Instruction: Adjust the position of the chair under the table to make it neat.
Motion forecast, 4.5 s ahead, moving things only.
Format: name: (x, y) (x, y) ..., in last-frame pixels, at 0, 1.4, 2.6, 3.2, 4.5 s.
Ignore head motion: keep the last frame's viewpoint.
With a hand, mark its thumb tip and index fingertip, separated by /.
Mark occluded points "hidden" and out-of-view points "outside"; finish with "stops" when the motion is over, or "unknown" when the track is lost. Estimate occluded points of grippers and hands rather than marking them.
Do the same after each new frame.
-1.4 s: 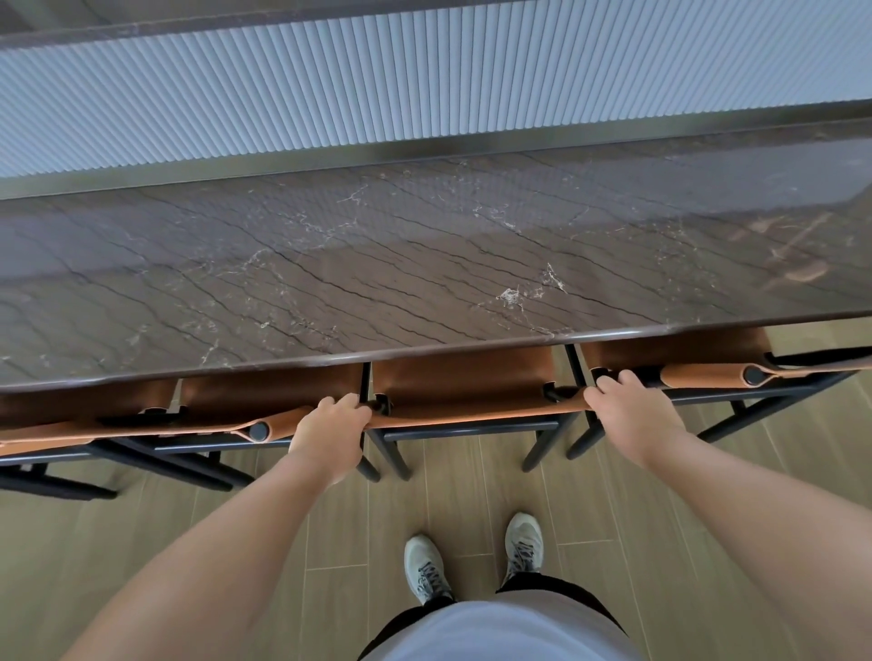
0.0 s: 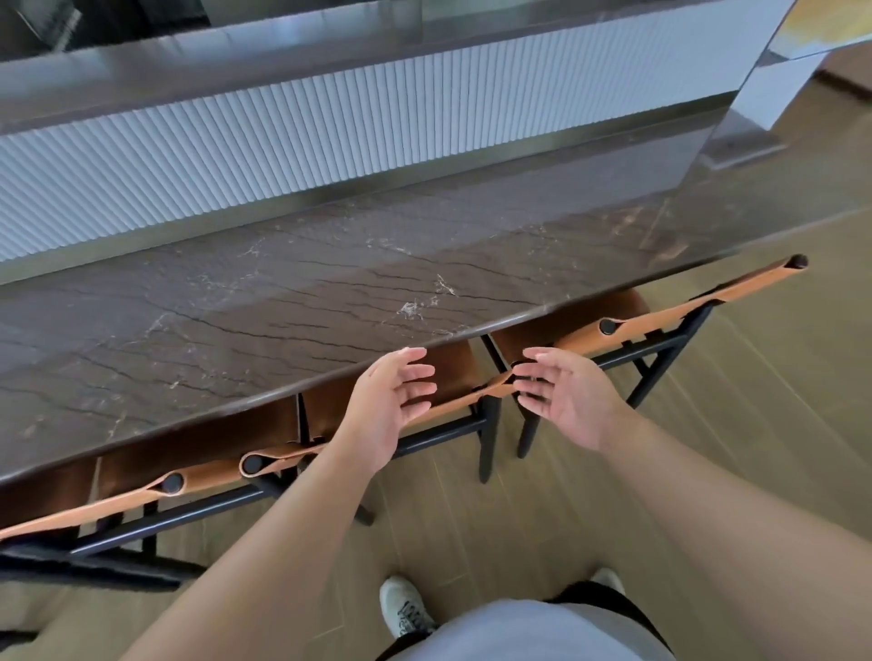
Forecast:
tan leather chair with black frame: (620, 334) (620, 334) (604, 344) (603, 349) (595, 358)
left hand: (411, 361)/(423, 353) (688, 277)/(686, 275) (610, 330)/(609, 325) (606, 332)/(610, 331) (616, 338)/(595, 325)
right hand: (538, 360)/(523, 355) (821, 288)/(800, 281) (786, 273)/(768, 272) (785, 275)/(765, 278) (760, 306)/(740, 304)

